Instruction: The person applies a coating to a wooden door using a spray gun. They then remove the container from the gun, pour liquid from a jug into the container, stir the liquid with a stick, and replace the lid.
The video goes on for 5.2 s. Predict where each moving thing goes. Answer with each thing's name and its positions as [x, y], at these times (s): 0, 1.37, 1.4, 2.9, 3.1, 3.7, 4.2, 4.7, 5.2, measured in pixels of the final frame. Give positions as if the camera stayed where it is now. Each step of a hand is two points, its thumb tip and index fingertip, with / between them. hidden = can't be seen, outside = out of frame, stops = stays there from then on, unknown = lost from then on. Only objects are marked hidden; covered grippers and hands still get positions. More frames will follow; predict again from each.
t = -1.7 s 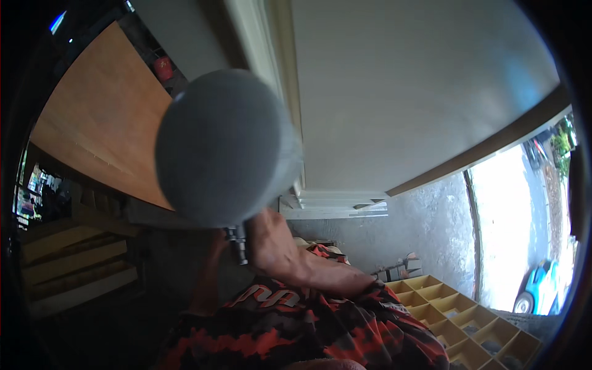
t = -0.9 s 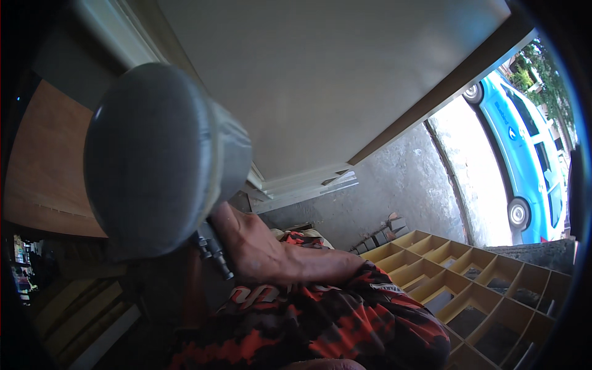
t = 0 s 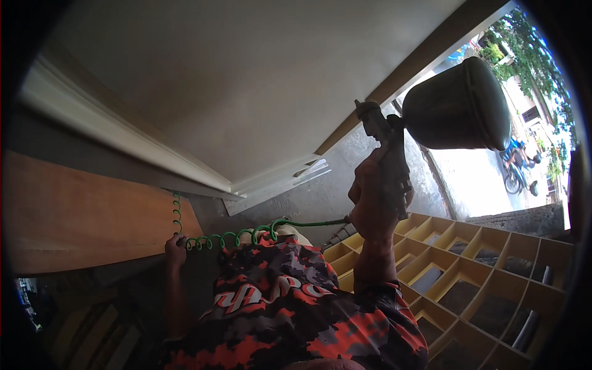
metal spray gun with paint cup: [430, 120] [503, 113] [503, 113] [467, 121] [458, 119] [421, 115] [351, 125] [257, 133] [115, 182]
green coiled air hose: [222, 240] [254, 239] [254, 239] [234, 250] [228, 251] [221, 256] [208, 258] [203, 258] [189, 233]
left hand: [185, 237]/[185, 236] [193, 247]/[185, 250] [193, 247]/[186, 249] [190, 248]/[185, 247] stops
right hand: [356, 165]/[364, 168] [483, 124]/[474, 143] [483, 123]/[475, 140] [423, 154]/[417, 165] [403, 157]/[396, 166] [345, 184]/[347, 174] [260, 232]/[266, 215] [201, 247]/[190, 240] [153, 265]/[141, 228]

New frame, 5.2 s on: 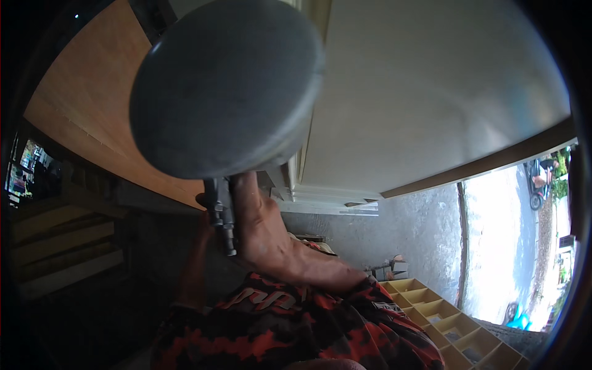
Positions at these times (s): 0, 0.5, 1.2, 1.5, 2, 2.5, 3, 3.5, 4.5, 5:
metal spray gun with paint cup: [227, 116] [159, 132] [351, 146] [441, 152] [487, 154] [512, 184] [542, 212] [553, 223] [562, 224] [567, 220]
green coiled air hose: [233, 204] [234, 175] [234, 228] [238, 226] [242, 225] [256, 228] [268, 231] [282, 232] [297, 234] [294, 234]
left hand: [224, 217]/[220, 214] [225, 214]/[221, 212] [229, 212]/[224, 211] [226, 211]/[220, 209] [224, 204]/[219, 203] [230, 208]/[225, 206] stops
right hand: [216, 212]/[229, 171] [199, 217]/[196, 177] [277, 238]/[296, 187] [306, 224]/[331, 207] [374, 211]/[394, 199] [443, 214]/[446, 215] [507, 225]/[494, 233] [529, 230]/[517, 239] [547, 225]/[535, 233] [548, 224]/[538, 233]

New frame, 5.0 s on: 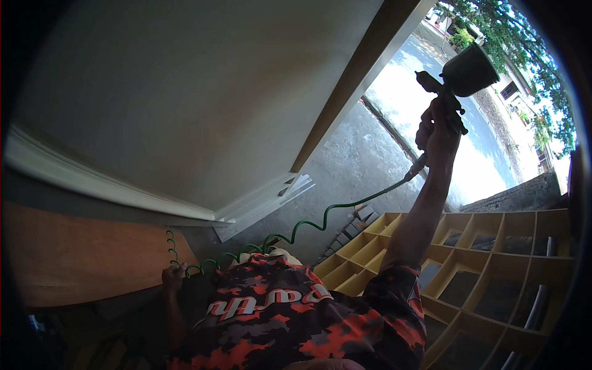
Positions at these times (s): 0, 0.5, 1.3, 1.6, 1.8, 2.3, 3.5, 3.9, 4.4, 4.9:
metal spray gun with paint cup: [457, 80] [439, 84] [371, 101] [326, 110] [301, 118] [208, 156] [94, 232] [161, 163] [253, 155] [306, 161]
green coiled air hose: [245, 253] [235, 259] [214, 271] [205, 275] [203, 277] [198, 279] [171, 232] [196, 271] [211, 266] [222, 264]
left hand: [185, 265]/[181, 272] [183, 267]/[179, 270] [179, 271]/[176, 272] [178, 271]/[176, 272] [179, 271]/[177, 273] [179, 271]/[176, 272] [185, 266]/[182, 267] [187, 263]/[185, 264] [191, 259]/[189, 261] [199, 261]/[195, 263]
right hand: [436, 100]/[429, 116] [409, 114]/[402, 128] [323, 167]/[319, 182] [262, 203]/[269, 199] [242, 219]/[248, 206] [175, 265]/[177, 255] [153, 287]/[140, 262] [173, 257]/[165, 228] [214, 229]/[216, 209] [266, 214]/[271, 209]

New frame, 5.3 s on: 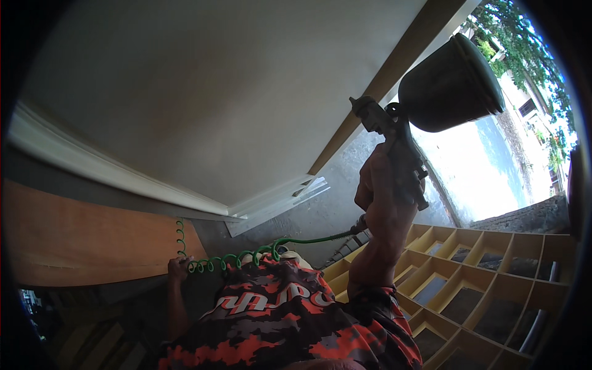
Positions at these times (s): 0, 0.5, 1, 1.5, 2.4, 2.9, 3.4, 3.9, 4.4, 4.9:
metal spray gun with paint cup: [427, 104] [452, 110] [472, 107] [483, 96] [492, 93] [469, 84] [455, 96] [457, 92] [458, 76] [453, 75]
green coiled air hose: [227, 262] [236, 260] [243, 255] [251, 248] [249, 258] [233, 262] [230, 266] [248, 260] [246, 266] [248, 266]
right hand: [378, 152]/[369, 171] [412, 143]/[406, 153] [443, 131]/[436, 149] [461, 113]/[452, 131] [474, 118]/[465, 136] [433, 126]/[425, 138] [405, 150]/[397, 148] [427, 122]/[413, 134] [432, 128]/[421, 169] [425, 136]/[408, 142]

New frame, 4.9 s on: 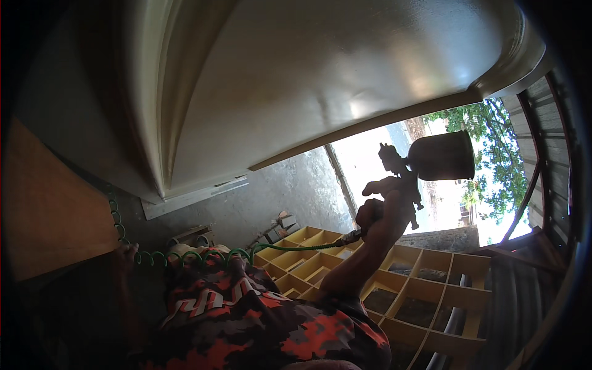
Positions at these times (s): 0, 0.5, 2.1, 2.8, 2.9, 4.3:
metal spray gun with paint cup: [426, 162] [429, 153] [437, 152] [397, 180] [392, 182] [252, 228]
green coiled air hose: [187, 257] [188, 251] [188, 249] [164, 250] [161, 249] [135, 228]
left hand: [135, 246]/[132, 253] [136, 243]/[131, 253] [140, 243]/[133, 255] [145, 241]/[139, 249] [144, 241]/[138, 248] [148, 236]/[139, 238]
right hand: [397, 189]/[382, 187] [394, 172]/[388, 180] [404, 174]/[400, 179] [361, 203]/[341, 187] [354, 207]/[332, 191] [229, 258]/[223, 252]

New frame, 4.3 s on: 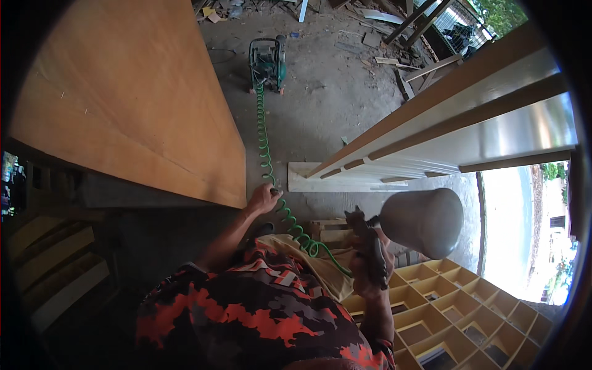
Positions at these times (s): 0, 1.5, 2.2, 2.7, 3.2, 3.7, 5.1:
metal spray gun with paint cup: [405, 229] outside [332, 7] outside outside outside outside
green coiled air hose: [272, 180] [316, 33] [327, 21] [352, 7] outside outside outside
left hand: [281, 193]/[271, 192] [278, 110]/[269, 111] outside outside outside outside outside
right hand: [359, 252]/[355, 242] [329, 8]/[324, 7] [333, 18]/[330, 13] [373, 10]/[368, 8] [386, 5]/[381, 3] outside outside

